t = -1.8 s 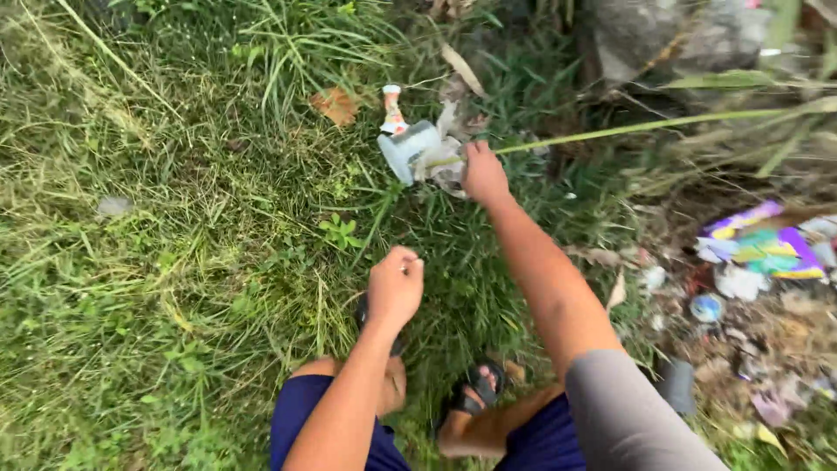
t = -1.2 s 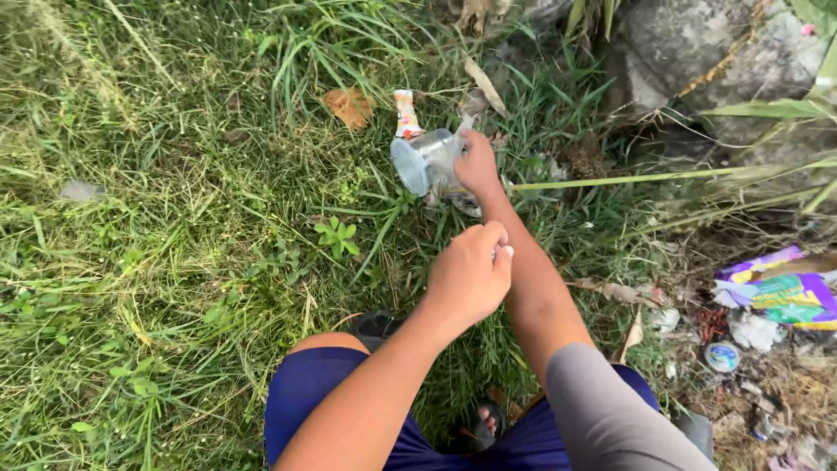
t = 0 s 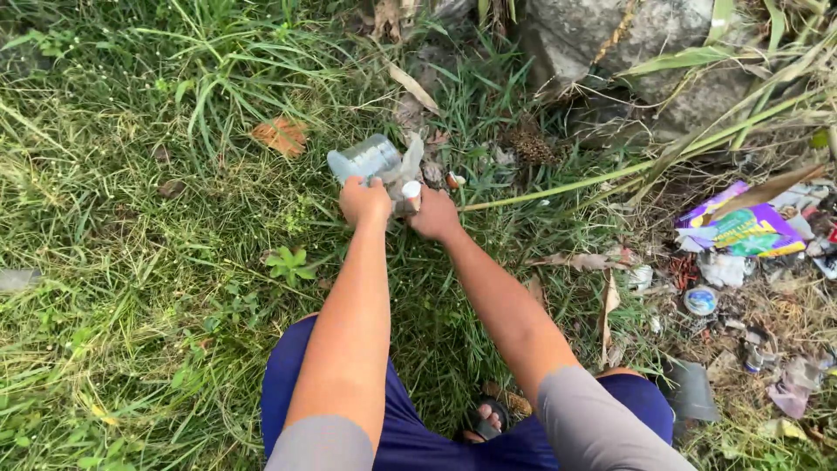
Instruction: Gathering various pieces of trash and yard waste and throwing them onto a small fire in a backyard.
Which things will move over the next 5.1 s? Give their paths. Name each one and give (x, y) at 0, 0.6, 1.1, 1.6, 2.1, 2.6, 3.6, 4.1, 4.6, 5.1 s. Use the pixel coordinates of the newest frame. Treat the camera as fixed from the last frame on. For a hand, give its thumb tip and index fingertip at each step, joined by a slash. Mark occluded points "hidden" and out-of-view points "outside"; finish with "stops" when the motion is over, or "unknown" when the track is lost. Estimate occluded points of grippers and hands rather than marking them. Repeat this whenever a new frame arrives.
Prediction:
clear plastic container: (365, 161) (369, 156) (370, 156) hidden hidden hidden outside hidden hidden hidden
crumpled beige plastic bag: (407, 167) (509, 173) (746, 4) hidden hidden hidden hidden hidden hidden hidden
orange and white wrapper: (411, 196) (534, 198) outside hidden hidden hidden hidden hidden hidden hidden
left hand: (379, 179)/(363, 181) (374, 169)/(364, 172) (371, 188)/(341, 186) unknown
right hand: (412, 217)/(420, 192) (502, 207)/(524, 174) (754, 79)/(760, 46) unknown

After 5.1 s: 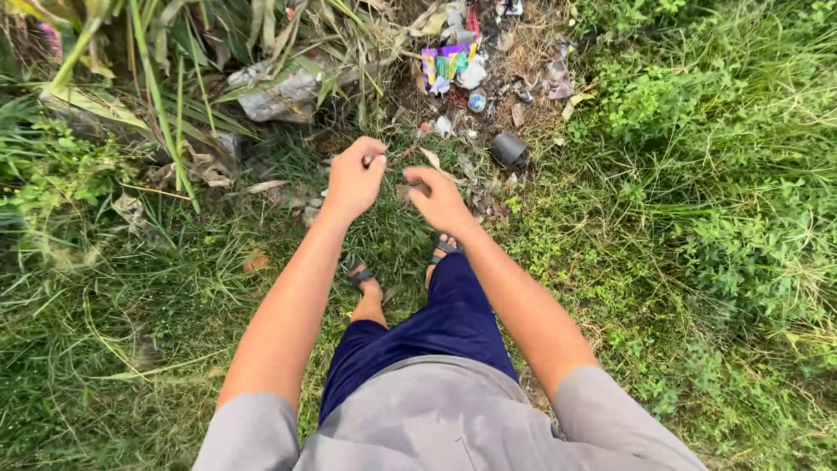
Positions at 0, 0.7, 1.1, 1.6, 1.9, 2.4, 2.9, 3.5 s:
bunch of dry leaves and twigs: (430, 158) (430, 158) (422, 144) (381, 122) (405, 100) (430, 122) (412, 119) (471, 115)
left hand: (378, 159)/(377, 150) (413, 140)/(413, 135) (400, 124)/(402, 122) (378, 122)/(376, 123) (376, 130)/(373, 131) (396, 122)/(391, 122) (398, 130)/(392, 130) (400, 125)/(396, 124)
right hand: (414, 193)/(408, 172) (432, 164)/(443, 148) (398, 150)/(410, 137) (374, 127)/(374, 126) (408, 95)/(405, 77) (429, 127)/(432, 115) (421, 122)/(419, 116) (472, 115)/(483, 103)

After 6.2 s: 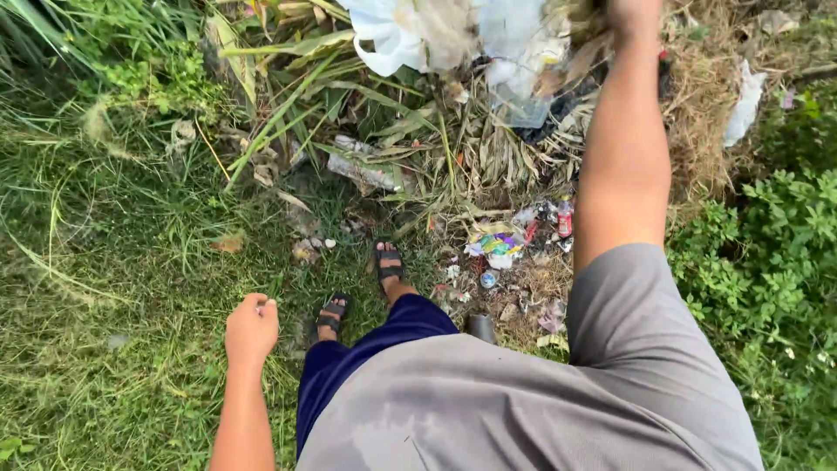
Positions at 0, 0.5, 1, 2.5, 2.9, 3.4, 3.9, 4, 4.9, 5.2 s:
bunch of dry leaves and twigs: (582, 33) (548, 84) stops
purple, green and yellow packet: (496, 245) (496, 245) (496, 245) (496, 245) (496, 245) (496, 245) (496, 245) (485, 247) (482, 239) (459, 228)
left hand: (271, 302)/(263, 300) (298, 303)/(290, 297) (298, 324)/(294, 314) (390, 349)/(388, 342) (396, 333)/(396, 328) (402, 315)/(403, 308) (417, 293)/(419, 287) (418, 292)/(420, 287) (415, 288)/(415, 282) (409, 280)/(409, 275)
right hand: (565, 3)/outside (574, 91)/(582, 68) (466, 392)/(466, 394) (427, 407)/(437, 403) (432, 392)/(434, 392) (494, 267)/(509, 271) (469, 252)/(478, 252) (479, 252)/(491, 255) (504, 223)/(522, 223) (465, 225)/(480, 223)

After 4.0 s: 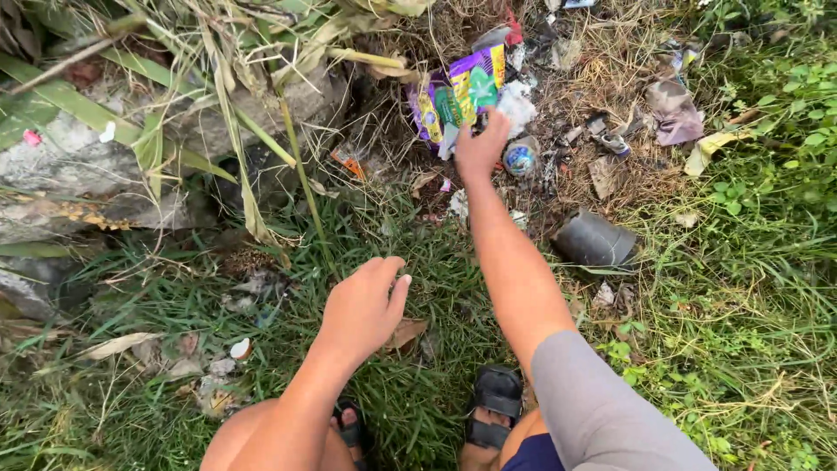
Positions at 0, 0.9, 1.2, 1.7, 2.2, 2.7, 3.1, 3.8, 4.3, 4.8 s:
purple, green and yellow packet: (458, 94) (439, 89) (391, 117) hidden hidden outside outside outside stops
left hand: (404, 278)/(399, 265) (392, 276)/(386, 265) (368, 274)/(362, 264) outside outside outside outside outside unknown
right hand: (462, 125)/(484, 108) (447, 31)/outside (404, 111)/(423, 89) unknown

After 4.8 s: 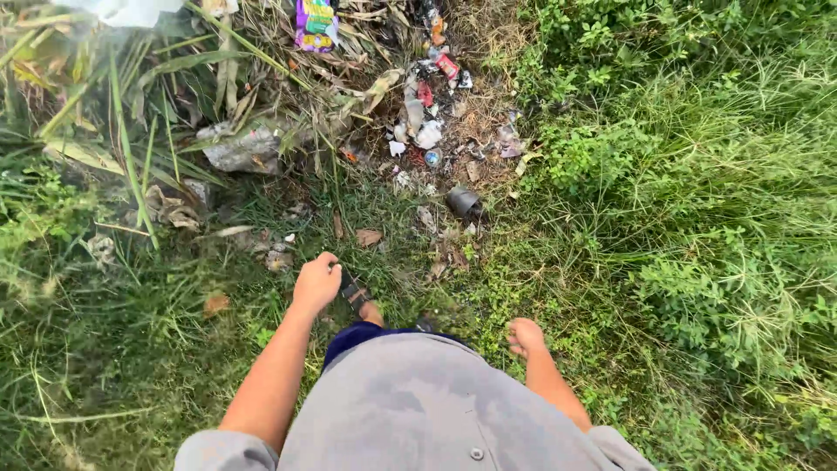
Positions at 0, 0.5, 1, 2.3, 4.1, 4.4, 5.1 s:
left hand: (339, 265)/(335, 258) (403, 258)/(398, 250) (436, 145)/(432, 140) outside (502, 33)/(492, 39) (506, 50)/(495, 58) outside
right hand: (510, 323)/(510, 323) (543, 318)/(543, 312) (556, 244)/(560, 240) outside unknown

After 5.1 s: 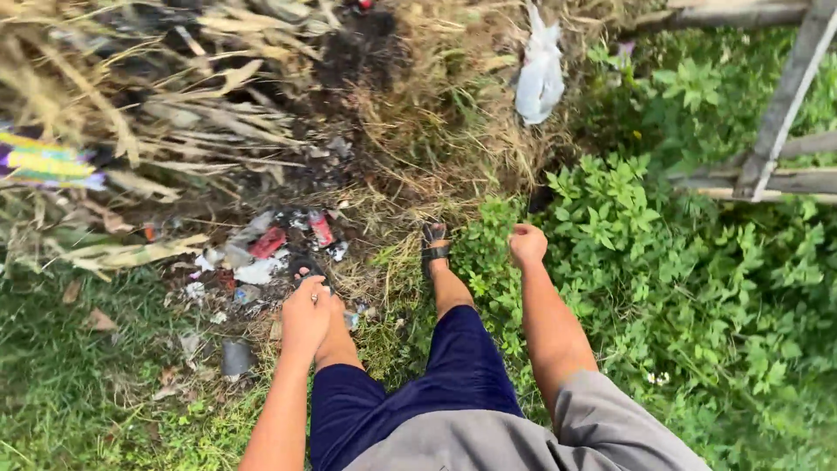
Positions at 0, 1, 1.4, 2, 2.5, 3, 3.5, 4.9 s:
clump of dry grass: (510, 131) (513, 133) (539, 109) outside outside outside outside hidden
left hand: (324, 288)/(320, 279) (401, 270)/(398, 264) (397, 279)/(395, 269) (252, 350)/(248, 333) (164, 431)/(157, 416) (170, 422)/(163, 409) (295, 312)/(293, 298) (345, 310)/(344, 306)
right hand: (510, 234)/(514, 225) (500, 140)/(516, 139) (512, 116)/(522, 122) outside outside (75, 95)/(52, 49) (478, 240)/(482, 233) (387, 230)/(408, 233)

